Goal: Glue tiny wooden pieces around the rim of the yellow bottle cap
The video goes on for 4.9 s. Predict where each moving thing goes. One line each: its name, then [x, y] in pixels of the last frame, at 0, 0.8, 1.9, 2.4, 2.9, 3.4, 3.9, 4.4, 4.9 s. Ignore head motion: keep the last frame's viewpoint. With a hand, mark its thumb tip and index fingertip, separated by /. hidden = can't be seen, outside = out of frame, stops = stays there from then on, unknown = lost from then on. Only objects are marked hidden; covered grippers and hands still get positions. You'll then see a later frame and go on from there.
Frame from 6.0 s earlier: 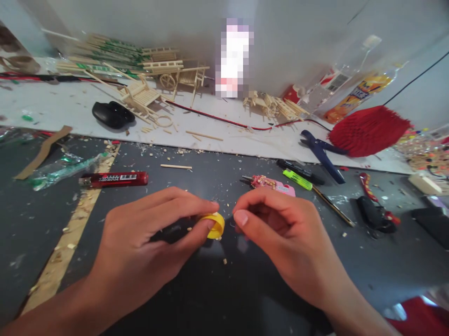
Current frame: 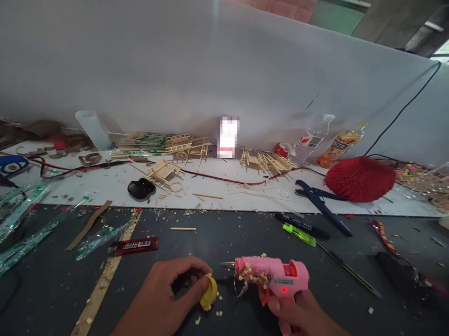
yellow bottle cap: [208, 292] [213, 292] [212, 290] [212, 289] [211, 288] [203, 266] [204, 270] [212, 286] [215, 299]
pink hot glue gun: [277, 278] [285, 297] hidden hidden hidden [281, 249] [271, 252] stops
tiny wooden piece: hidden outside outside outside outside outside outside [231, 332] [236, 315]
left hand: [210, 272]/[210, 284] [212, 276]/[213, 275] [211, 274]/[217, 281] [209, 273]/[215, 280] [208, 270]/[215, 277] [200, 258]/[201, 253] [201, 262]/[202, 259] [208, 270]/[210, 272] [209, 282]/[215, 285]
right hand: [258, 296]/[263, 307] [259, 330]/[254, 323] unknown

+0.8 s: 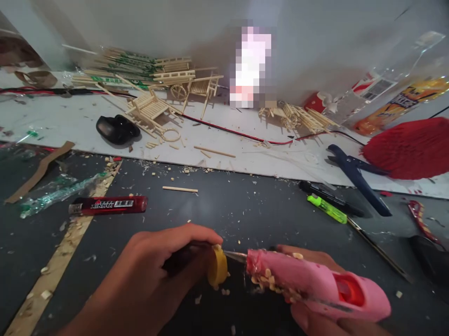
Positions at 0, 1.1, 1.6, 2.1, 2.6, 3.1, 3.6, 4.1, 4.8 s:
yellow bottle cap: [217, 266] [219, 269] [218, 268] [217, 268] [207, 240] [210, 249] [220, 270] [224, 289] [233, 322]
pink hot glue gun: [316, 284] hidden hidden hidden [309, 224] [305, 230] stops
tiny wooden piece: [233, 329] [233, 329] [233, 329] [233, 329] [233, 329] [233, 329] [245, 331] [267, 334] [261, 331]
left hand: [218, 249]/[217, 245] [217, 250]/[225, 258] [215, 249]/[223, 256] [213, 245]/[222, 254] [204, 231]/[205, 223] [206, 240]/[206, 233] [216, 250]/[218, 250] [217, 266]/[224, 269] [219, 290]/[231, 309]

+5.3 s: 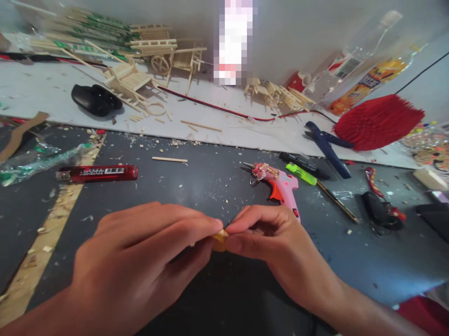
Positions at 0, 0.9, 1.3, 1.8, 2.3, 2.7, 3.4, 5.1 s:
yellow bottle cap: [220, 242] [219, 242] [218, 245] [217, 243] [214, 233] [217, 232] [219, 238] [208, 215]
pink hot glue gun: [281, 183] [281, 183] [281, 183] [281, 183] [281, 183] [281, 183] [281, 183] [292, 222]
tiny wooden piece: [224, 233] [224, 232] [223, 233] [222, 233] [216, 217] [222, 223] [225, 233] [208, 201]
right hand: [213, 261]/[232, 235] [210, 259]/[230, 238] [208, 246]/[221, 245] [208, 246]/[221, 242] [198, 262]/[218, 241] [221, 238]/[226, 230] [222, 238]/[223, 245] [264, 245]/[274, 254]

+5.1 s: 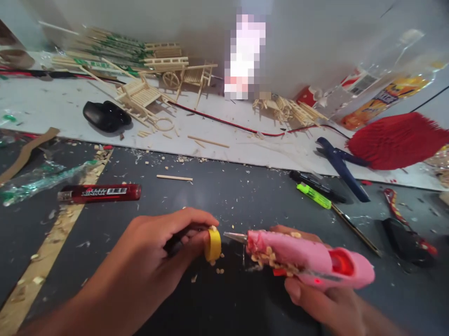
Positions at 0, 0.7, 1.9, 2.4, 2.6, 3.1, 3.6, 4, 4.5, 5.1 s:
yellow bottle cap: [213, 245] [216, 248] [215, 248] [202, 220] [200, 218] [196, 211] [195, 216] [207, 238] [217, 258] [217, 262]
pink hot glue gun: [309, 259] [302, 260] hidden [280, 223] stops
tiny wooden piece: hidden hidden hidden [219, 253] [219, 253] [219, 253] [199, 251] [240, 258] [224, 263] [222, 265]
left hand: [213, 228]/[217, 238] [212, 233]/[222, 240] [212, 231]/[222, 239] [205, 214]/[205, 212] unknown
right hand: [275, 282]/[286, 294] [263, 276]/[270, 298] unknown

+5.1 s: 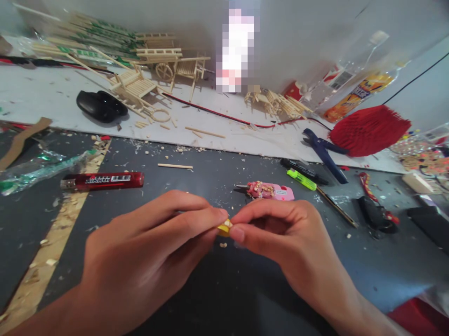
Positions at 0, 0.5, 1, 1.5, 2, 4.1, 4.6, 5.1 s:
yellow bottle cap: [224, 229] [223, 227] [223, 230] [222, 230] [216, 218] [217, 220] [217, 219] [201, 193]
pink hot glue gun: [274, 192] [274, 192] [274, 192] [274, 192] [281, 200] [293, 225] [291, 223] [283, 215]
tiny wooden piece: [229, 225] [229, 220] [228, 221] [227, 221] [217, 202] hidden hidden hidden
left hand: [201, 215]/[222, 221] [204, 219]/[219, 218] [213, 221]/[222, 219] [207, 222]/[218, 220] [206, 207]/[216, 196] [215, 208]/[221, 211] [216, 207]/[222, 210] [207, 190]/[203, 183]
right hand: [211, 246]/[228, 229] [216, 245]/[233, 224] [213, 237]/[232, 229] [222, 220]/[236, 227] [277, 211]/[290, 229] [259, 222]/[253, 215] [262, 229]/[255, 222] unknown

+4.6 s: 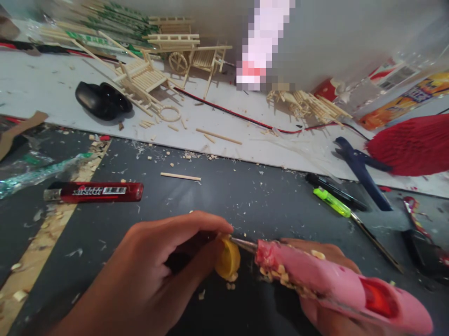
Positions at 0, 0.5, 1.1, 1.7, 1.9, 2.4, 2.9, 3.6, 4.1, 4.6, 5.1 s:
yellow bottle cap: [227, 259] [210, 225] [210, 232] [210, 237] [222, 263] [234, 319] [233, 311] [236, 317] [236, 317] [240, 322] [238, 315]
pink hot glue gun: [333, 283] [326, 277] [315, 268] stops
tiny wooden piece: [202, 294] [202, 294] [209, 305] [220, 322] [258, 324] [255, 321] [251, 318] [249, 313] [248, 312] [251, 305] [251, 313]
left hand: [227, 241]/[234, 244] [218, 221]/[212, 211] [223, 234]/[214, 214] [215, 226]/[212, 215] [217, 242]/[220, 237] [222, 286]/[241, 308] [225, 279]/[239, 305] [221, 276]/[239, 311] [224, 279]/[241, 305] [226, 284]/[245, 320] [226, 275]/[240, 297]

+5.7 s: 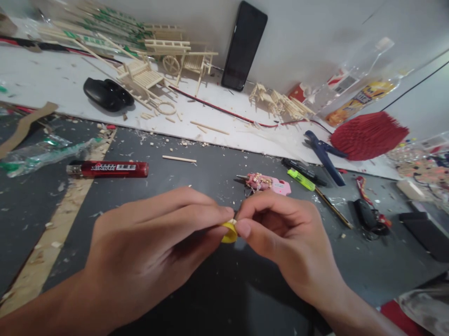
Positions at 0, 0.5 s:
yellow bottle cap: [229, 231] [222, 215]
tiny wooden piece: [234, 221] [227, 203]
left hand: [217, 216]/[229, 223] [207, 198]/[219, 204]
right hand: [218, 232]/[240, 234] [270, 188]/[271, 198]

